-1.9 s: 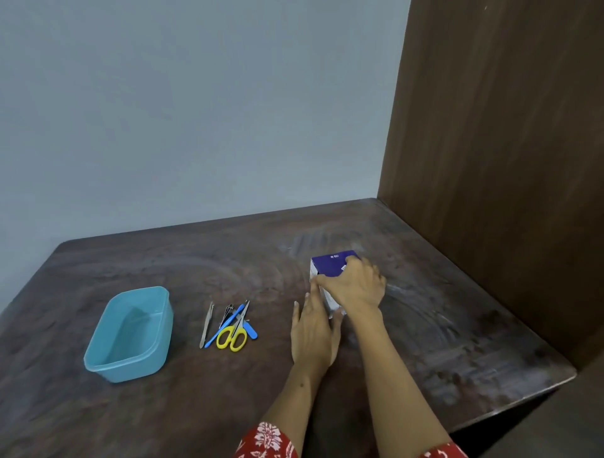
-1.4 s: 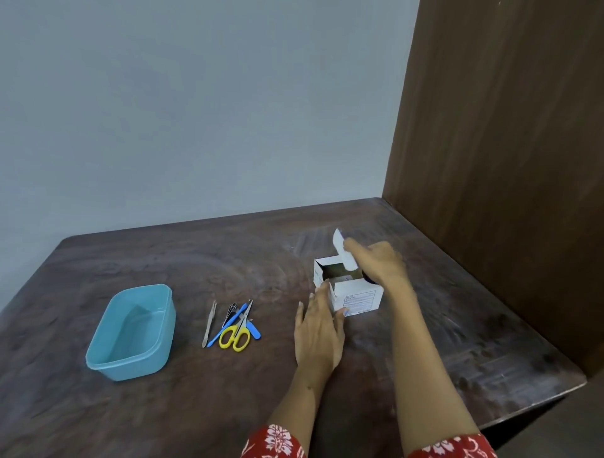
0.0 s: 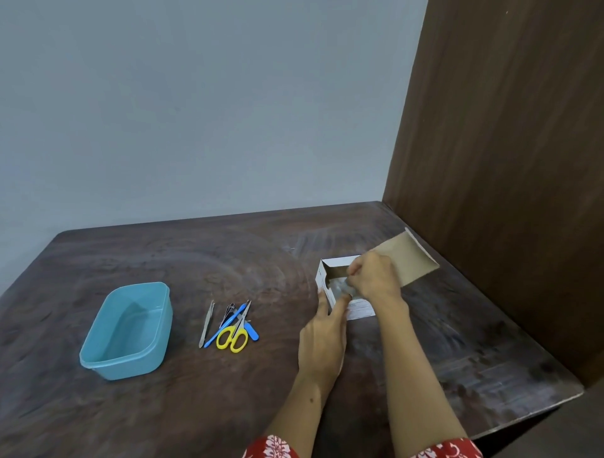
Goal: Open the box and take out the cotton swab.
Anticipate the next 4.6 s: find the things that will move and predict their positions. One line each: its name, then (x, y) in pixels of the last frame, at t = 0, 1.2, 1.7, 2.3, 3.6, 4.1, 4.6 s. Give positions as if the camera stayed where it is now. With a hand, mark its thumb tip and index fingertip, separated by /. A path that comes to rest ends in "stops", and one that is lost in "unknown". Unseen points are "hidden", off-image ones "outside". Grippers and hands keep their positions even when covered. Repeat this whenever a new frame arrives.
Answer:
small white cotton swab pad: hidden (344, 274) (348, 276) (350, 278) (353, 278) (354, 280) hidden
left hand: (345, 312)/(349, 297) (347, 315)/(341, 286) (347, 314)/(341, 285) (347, 318)/(342, 287) (347, 319)/(338, 287) stops
right hand: (353, 277)/(347, 275) (345, 269)/(344, 264) (355, 270)/(344, 265) (355, 271)/(345, 271) (366, 268)/(351, 270) (362, 268)/(350, 278) (360, 270)/(343, 268)

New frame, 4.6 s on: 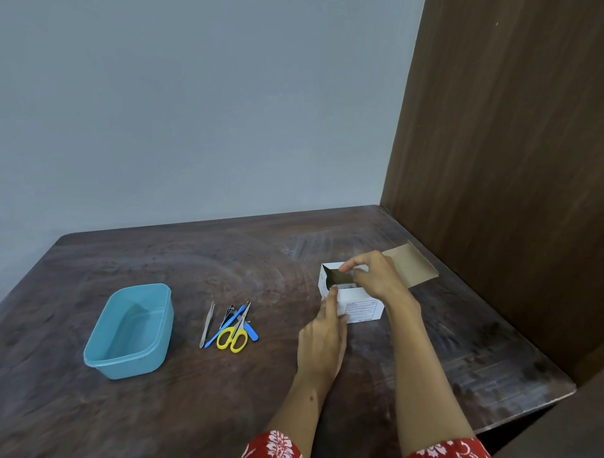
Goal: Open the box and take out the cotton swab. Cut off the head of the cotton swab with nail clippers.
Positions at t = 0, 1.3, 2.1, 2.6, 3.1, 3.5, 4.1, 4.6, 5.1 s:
small white cotton swab pad: hidden hidden hidden (270, 319) (274, 300) (267, 299) (263, 297) (258, 301) (236, 304)
left hand: (346, 318)/(334, 286) (344, 315)/(333, 288) (311, 314)/(299, 291) (229, 345)/(231, 331) (231, 318)/(229, 306) (220, 317)/(222, 309) (221, 315)/(219, 304) (226, 312)/(225, 296) (233, 312)/(230, 298)
right hand: (357, 272)/(341, 270) (344, 268)/(345, 262) (336, 280)/(334, 241) (272, 320)/(272, 310) (282, 300)/(282, 290) (276, 298)/(273, 289) (268, 298)/(270, 282) (261, 300)/(272, 284) (244, 307)/(250, 287)

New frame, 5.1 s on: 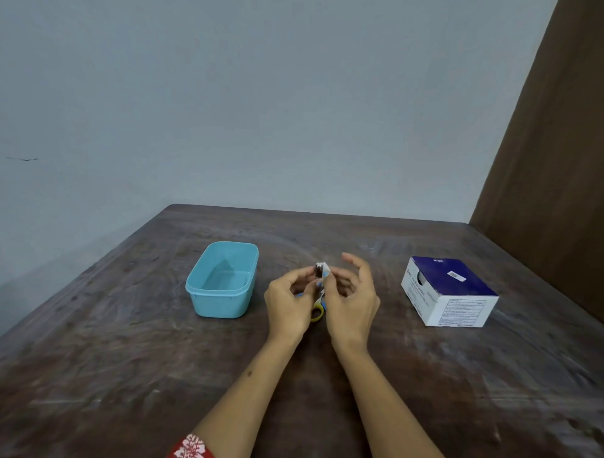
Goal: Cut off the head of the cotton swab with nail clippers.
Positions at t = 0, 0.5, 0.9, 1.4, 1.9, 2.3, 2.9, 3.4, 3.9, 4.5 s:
left hand: (316, 281)/(315, 266) (314, 285)/(313, 262) (313, 286)/(316, 263) (315, 291)/(320, 267) (312, 290)/(319, 264) (315, 286)/(317, 261) (315, 289)/(318, 266) (310, 271)/(309, 257) stops
right hand: (331, 275)/(340, 255) (321, 281)/(321, 272) (319, 276)/(319, 270) (320, 273)/(320, 273) (319, 276)/(318, 274) (319, 274)/(322, 271) (319, 275)/(318, 272) (315, 281)/(310, 283) (314, 283)/(312, 286) (317, 283)/(315, 285)

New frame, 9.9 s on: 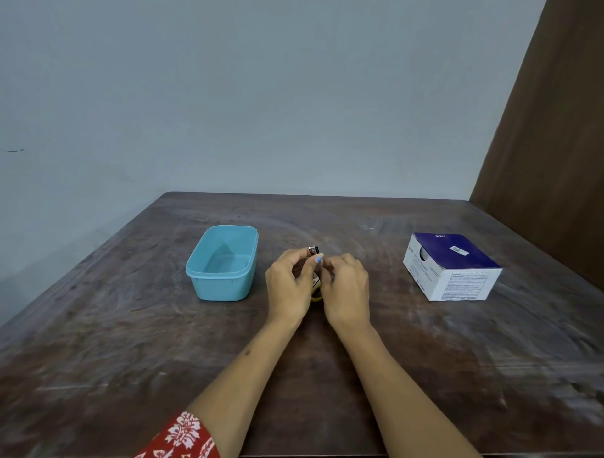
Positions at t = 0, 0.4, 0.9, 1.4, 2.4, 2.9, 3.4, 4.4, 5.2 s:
small white cotton swab pad: hidden (324, 258) (319, 253) (319, 254) (328, 250) (325, 252) (330, 250) (315, 246) (324, 248)
metal nail clippers: (314, 253) (308, 249) (315, 253) (318, 255) (322, 261) (321, 260) (324, 265) (313, 260) (321, 263)
left hand: (315, 254)/(313, 247) (307, 250)/(307, 244) (309, 263)/(313, 242) (310, 266)/(318, 253) (317, 269)/(324, 258) (315, 268)/(322, 258) (323, 274)/(327, 257) (307, 263)/(319, 253) (319, 271)/(328, 261)
right hand: (325, 265)/(319, 266) (330, 260)/(325, 254) (327, 256)/(321, 242) (324, 253)/(321, 246) (323, 253)/(327, 247) (320, 257)/(325, 245) (320, 252)/(333, 253) (317, 254)/(318, 245) (322, 254)/(330, 249)

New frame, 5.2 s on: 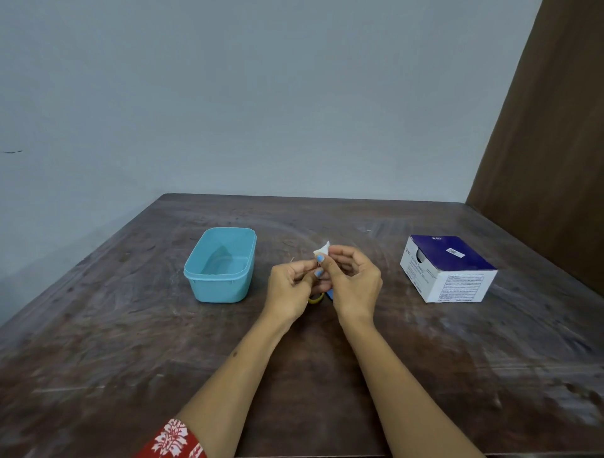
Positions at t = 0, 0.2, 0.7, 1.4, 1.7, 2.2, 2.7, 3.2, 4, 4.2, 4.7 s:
right hand: (319, 256)/(327, 251) (316, 257)/(325, 250) (320, 253)/(323, 252) (319, 257)/(322, 249) (317, 255)/(319, 249) (317, 254)/(320, 247) (314, 254)/(317, 244) (314, 251)/(319, 249) (318, 255)/(331, 253) (315, 258)/(330, 261) (320, 253)/(321, 253)

